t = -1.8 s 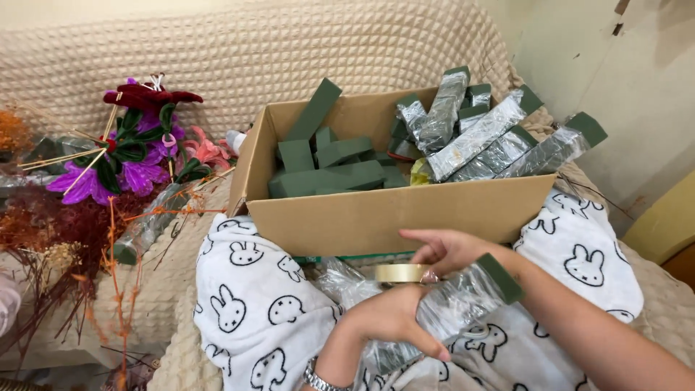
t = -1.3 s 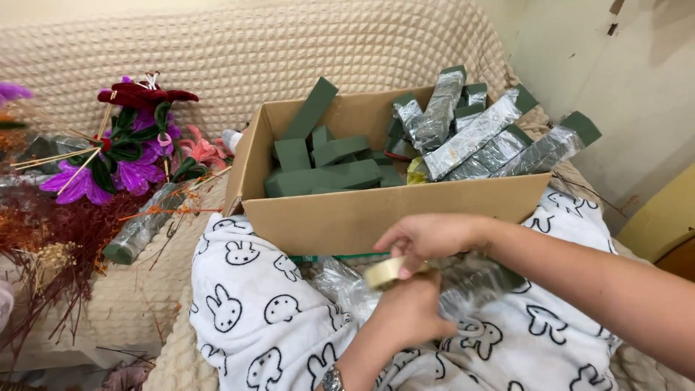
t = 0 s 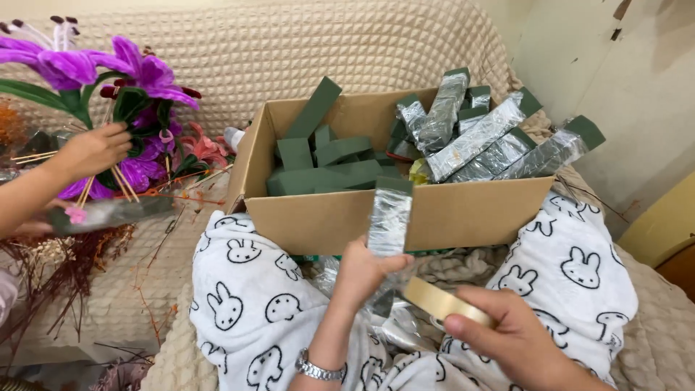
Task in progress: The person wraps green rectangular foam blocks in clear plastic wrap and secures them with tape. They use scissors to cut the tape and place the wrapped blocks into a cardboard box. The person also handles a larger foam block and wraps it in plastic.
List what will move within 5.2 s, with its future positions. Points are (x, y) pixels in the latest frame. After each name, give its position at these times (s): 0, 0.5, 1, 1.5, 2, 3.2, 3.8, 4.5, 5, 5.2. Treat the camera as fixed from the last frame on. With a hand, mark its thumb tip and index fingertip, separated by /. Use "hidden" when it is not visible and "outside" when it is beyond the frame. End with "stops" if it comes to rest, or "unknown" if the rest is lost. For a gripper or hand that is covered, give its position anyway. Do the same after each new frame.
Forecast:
plastic-wrapped green foam block: (388, 237) (384, 249) (439, 281) (466, 293) (443, 211) (420, 265) (467, 313) (433, 233) (416, 245) (422, 264)
roll of clear tape: (447, 305) (496, 281) (414, 253) (422, 204) (423, 245) (454, 311) (425, 261) (406, 274) (421, 320) (426, 314)
left hand: (412, 261)/(398, 243) (408, 269)/(399, 245) (459, 316)/(454, 298) (478, 344)/(432, 306) (412, 268)/(423, 246) (395, 242)/(428, 270) (442, 293)/(424, 317) (374, 241)/(368, 232) (375, 246)/(380, 244) (391, 258)/(395, 261)
right hand: (444, 320)/(461, 334) (490, 280)/(520, 302) (432, 279)/(423, 271) (456, 230)/(400, 191) (400, 259)/(407, 271) (440, 301)/(454, 326) (446, 247)/(414, 232) (393, 290)/(393, 278) (414, 322)/(425, 310) (411, 312)/(411, 274)

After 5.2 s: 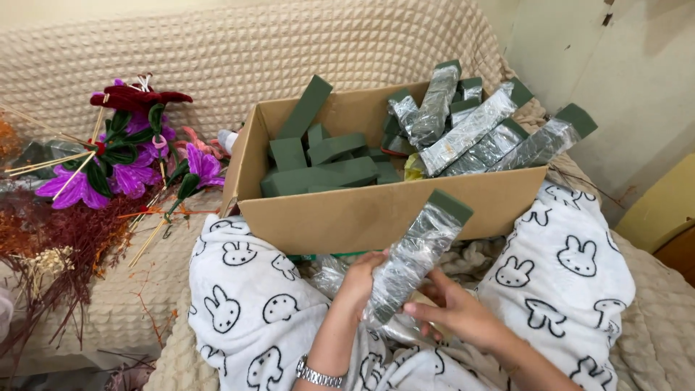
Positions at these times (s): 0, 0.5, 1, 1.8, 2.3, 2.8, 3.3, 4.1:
plastic-wrapped green foam block: (417, 258) (463, 235) (458, 233) (482, 308) (463, 274) (468, 208) (452, 229) (448, 231)
roll of clear tape: (421, 308) (444, 305) (423, 304) (423, 322) (431, 197) (437, 242) (445, 307) (450, 311)
left hand: (386, 254)/(391, 257) (339, 239)/(358, 249) (371, 247)/(374, 243) (396, 259)/(397, 283) (454, 295)/(425, 271) (416, 278)/(396, 250) (392, 256)/(391, 264) (417, 304)/(396, 263)
right hand: (406, 307)/(406, 269) (428, 272)/(429, 279) (406, 273)/(423, 288) (468, 300)/(443, 272) (453, 218)/(393, 185) (482, 286)/(418, 286) (439, 305)/(415, 304) (425, 273)/(429, 270)

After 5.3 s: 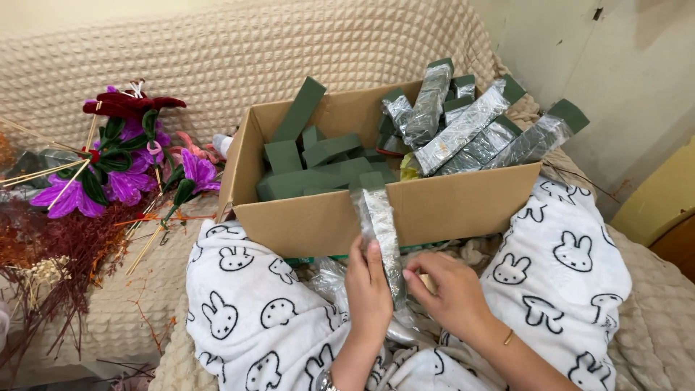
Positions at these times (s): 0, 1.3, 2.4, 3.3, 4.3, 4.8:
plastic-wrapped green foam block: (378, 239) (341, 239) (342, 260) (345, 249) (338, 252) (334, 243)
roll of clear tape: hidden (455, 262) (420, 309) (389, 158) (372, 160) (378, 162)
left hand: (372, 246)/(368, 234) (376, 254)/(357, 280) (385, 258)/(382, 271) (360, 243)/(362, 265) (345, 238)/(343, 258) (347, 232)/(339, 250)
right hand: (408, 274)/(410, 277) (457, 243)/(398, 275) (401, 288)/(411, 267) (397, 151)/(380, 146) (377, 193)/(375, 184) (379, 203)/(385, 165)

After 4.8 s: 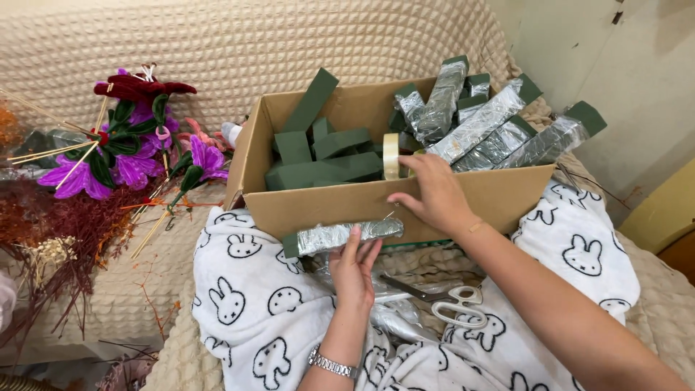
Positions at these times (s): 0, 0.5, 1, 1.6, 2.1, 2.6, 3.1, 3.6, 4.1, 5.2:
plastic-wrapped green foam block: (343, 236) (348, 231) (339, 227) (340, 229) (337, 231) (328, 229) (364, 231) (378, 240) (389, 236) (500, 120)
white-handled scissors: (438, 300) (434, 293) (433, 295) (502, 255) (470, 250) (465, 252) (464, 283) stops
left hand: (358, 225)/(348, 243) (365, 225)/(351, 235) (351, 221)/(352, 224) (355, 223)/(350, 230) (350, 223)/(348, 229) (339, 218)/(333, 235) (398, 245)/(385, 239) (413, 263)/(399, 247) (420, 263)/(387, 236) (387, 245)/(367, 224)
right hand: (389, 197)/(397, 160) (466, 327)/(440, 324) (467, 303)/(433, 290) (518, 285)/(501, 253) (496, 288)/(465, 251) (479, 289)/(465, 247) (415, 297)/(411, 260) (420, 286)/(429, 246) (398, 298)/(412, 251) (488, 142)/(532, 109)

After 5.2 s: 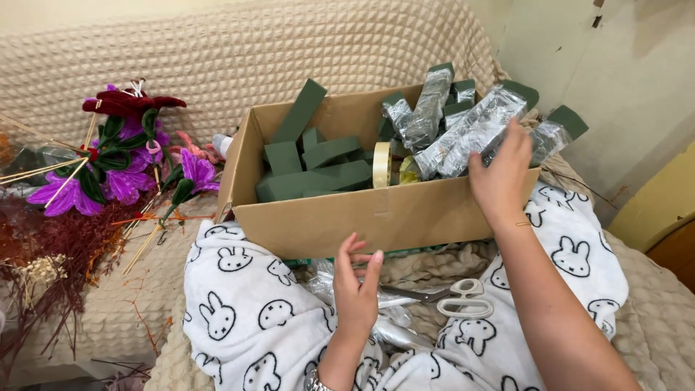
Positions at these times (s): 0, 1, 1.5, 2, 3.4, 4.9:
large green foam block: (314, 181) (319, 178) (313, 180) (323, 109) (316, 175) (316, 175)
clear plastic wrap sheet: (382, 315) (382, 315) (382, 315) (382, 315) (382, 315) (419, 273)
left hand: (377, 254)/(358, 234) (310, 198)/(272, 181) (294, 177)/(280, 161) (316, 121)/(337, 94) (352, 203)/(357, 193) (384, 244)/(390, 238)
right hand: (475, 150)/(516, 116) (425, 250)/(423, 232) (425, 253)/(425, 233) (423, 256)/(426, 234) (403, 264)/(404, 277) (384, 312)/(378, 279)

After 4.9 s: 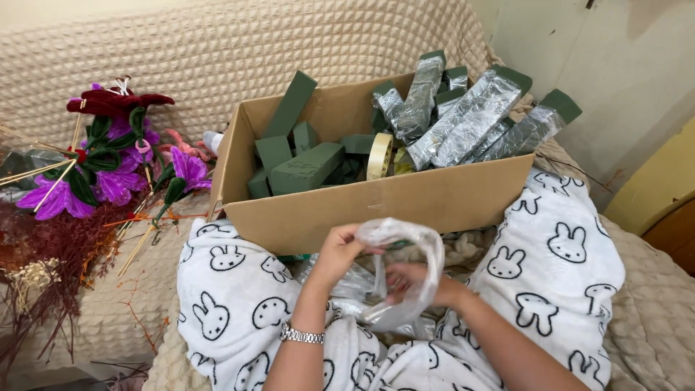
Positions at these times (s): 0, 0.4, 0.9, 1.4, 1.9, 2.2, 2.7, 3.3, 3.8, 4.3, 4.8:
clear plastic wrap sheet: (407, 266) (435, 283) (468, 318) (403, 241) (402, 265) (392, 224) (398, 241) (423, 300) (413, 254) (413, 276) (411, 288)
left hand: (378, 237)/(383, 231) (379, 262)/(369, 226) (366, 266)/(367, 262) (229, 213)/(247, 187) (282, 206)/(310, 193) (250, 212)/(270, 191) (208, 225)/(225, 193) (420, 289)/(415, 272) (382, 236)/(384, 229) (401, 246)/(401, 257) (410, 245)/(403, 272)
right hand: (380, 305)/(374, 272) (388, 247)/(381, 247) (499, 220)/(498, 219) (425, 255)/(445, 240) (379, 272)/(380, 247) (417, 242)/(413, 236) (557, 201)/(546, 217) (481, 207)/(486, 239) (450, 226)/(447, 213) (408, 239)/(403, 243) (416, 231)/(410, 240)

